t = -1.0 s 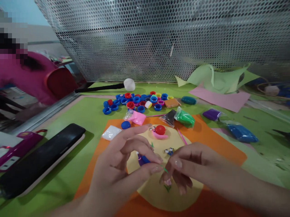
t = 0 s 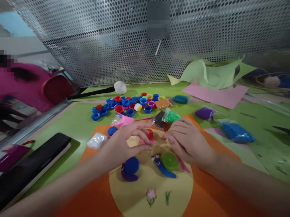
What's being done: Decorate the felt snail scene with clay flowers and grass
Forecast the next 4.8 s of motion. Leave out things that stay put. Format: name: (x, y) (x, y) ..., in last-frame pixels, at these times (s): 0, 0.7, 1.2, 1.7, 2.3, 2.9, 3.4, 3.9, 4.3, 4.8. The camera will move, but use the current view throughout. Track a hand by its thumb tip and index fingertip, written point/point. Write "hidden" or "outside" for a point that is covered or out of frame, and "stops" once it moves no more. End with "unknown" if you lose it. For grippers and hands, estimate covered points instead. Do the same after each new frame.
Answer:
left hand: (151, 144)/(149, 142) (149, 145)/(148, 144) (150, 147)/(151, 136) (149, 149)/(149, 146) (147, 152)/(150, 142) (150, 148)/(150, 143) (149, 145)/(153, 138) (147, 143)/(153, 137) (144, 142)/(153, 139) (140, 154)/(152, 129)
right hand: (168, 134)/(165, 141) (167, 133)/(165, 141) (167, 133)/(165, 142) (166, 133)/(165, 141) (166, 133)/(165, 141) (165, 134)/(165, 142) (165, 136)/(165, 144) (165, 136)/(165, 144) (166, 140)/(159, 138) (167, 147)/(152, 140)

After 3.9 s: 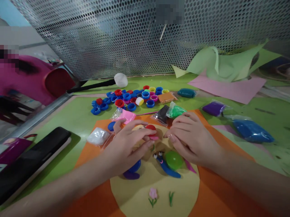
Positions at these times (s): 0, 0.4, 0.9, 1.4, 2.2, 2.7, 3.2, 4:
left hand: (149, 140)/(156, 134) (146, 140)/(155, 137) (141, 152)/(155, 126) (141, 155)/(156, 127) (144, 158)/(150, 123) (144, 162)/(150, 126) (144, 163)/(152, 129) (141, 171)/(149, 138)
right hand: (169, 134)/(169, 142) (170, 138)/(162, 136) (171, 145)/(155, 138) (169, 147)/(153, 137) (170, 147)/(154, 140) (168, 148)/(152, 133) stops

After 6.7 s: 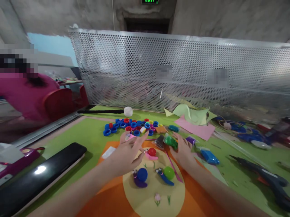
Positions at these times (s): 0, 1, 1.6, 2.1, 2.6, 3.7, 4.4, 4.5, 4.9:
bag of bright green clay: (170, 141) (163, 164) (162, 164) (162, 167) (175, 146) (169, 153) (177, 149) stops
left hand: (141, 153)/(150, 133) (150, 160)/(156, 147) (151, 160)/(149, 134) (151, 159)/(150, 133) (145, 146)/(143, 131) (147, 152)/(149, 149) (146, 153)/(150, 142) (146, 154)/(150, 144) (146, 156)/(151, 147)
right hand: (173, 145)/(172, 133) (169, 168)/(164, 156) (170, 170)/(163, 159) (170, 171)/(161, 160) (177, 150)/(178, 142) (174, 157)/(171, 148) (173, 157)/(162, 149) (171, 159)/(158, 151) (167, 164)/(154, 152)

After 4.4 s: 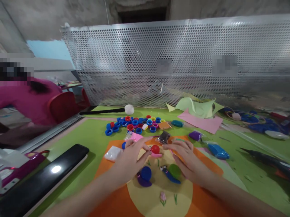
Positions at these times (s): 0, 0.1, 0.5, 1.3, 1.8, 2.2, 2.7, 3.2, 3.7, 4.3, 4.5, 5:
left hand: (148, 151)/(152, 140) (149, 152)/(152, 141) (149, 154)/(154, 144) (150, 158)/(155, 141) (151, 159)/(155, 141) (150, 159)/(156, 141) (153, 161)/(159, 143) (153, 158)/(160, 141) (153, 158)/(162, 143) (153, 158)/(161, 143) (151, 157)/(160, 144) (150, 157)/(160, 144)
right hand: (177, 154)/(165, 145) (175, 156)/(161, 148) (171, 161)/(157, 149) (174, 162)/(159, 151) (172, 160)/(160, 150) (172, 161)/(160, 154) (172, 162)/(160, 153) (171, 162)/(161, 154) (171, 161)/(162, 156) (172, 161)/(164, 157) stops

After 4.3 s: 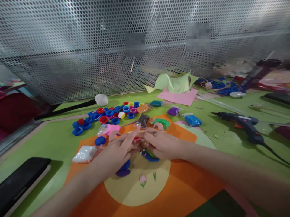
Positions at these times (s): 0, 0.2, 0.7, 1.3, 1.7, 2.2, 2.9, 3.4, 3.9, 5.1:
left hand: (129, 147)/(137, 129) (128, 147)/(135, 131) (127, 148)/(135, 131) (128, 147)/(132, 126) (131, 148)/(126, 124) (131, 149)/(126, 125) (133, 151)/(125, 124) (135, 152)/(135, 128) (135, 153)/(134, 128) (122, 148)/(124, 126)
right hand: (149, 144)/(141, 142) (150, 144)/(140, 141) (151, 144)/(142, 142) (151, 145)/(139, 139) (150, 145)/(140, 141) (150, 146)/(141, 142) (149, 146)/(136, 136) (149, 144)/(137, 138) (150, 145)/(137, 137) (152, 141)/(139, 133)

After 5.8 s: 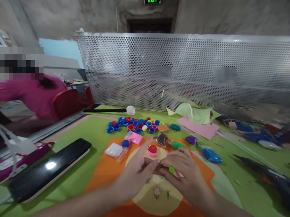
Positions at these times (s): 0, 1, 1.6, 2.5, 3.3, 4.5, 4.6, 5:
tiny pinch of green clay: hidden hidden hidden hidden hidden (170, 162) (171, 163) (176, 155)
left hand: (160, 161)/(152, 142) (162, 167)/(169, 158) (162, 177)/(167, 152) (163, 175)/(159, 140) (165, 178)/(157, 149) (158, 158)/(157, 148) (159, 160)/(158, 148) (159, 158)/(158, 149)
right hand: (160, 167)/(160, 167) (173, 160)/(167, 156) (168, 164)/(168, 166) (165, 170)/(164, 168) (167, 177)/(163, 177) (171, 159)/(168, 165) (169, 158)/(167, 165) (173, 151)/(176, 167)

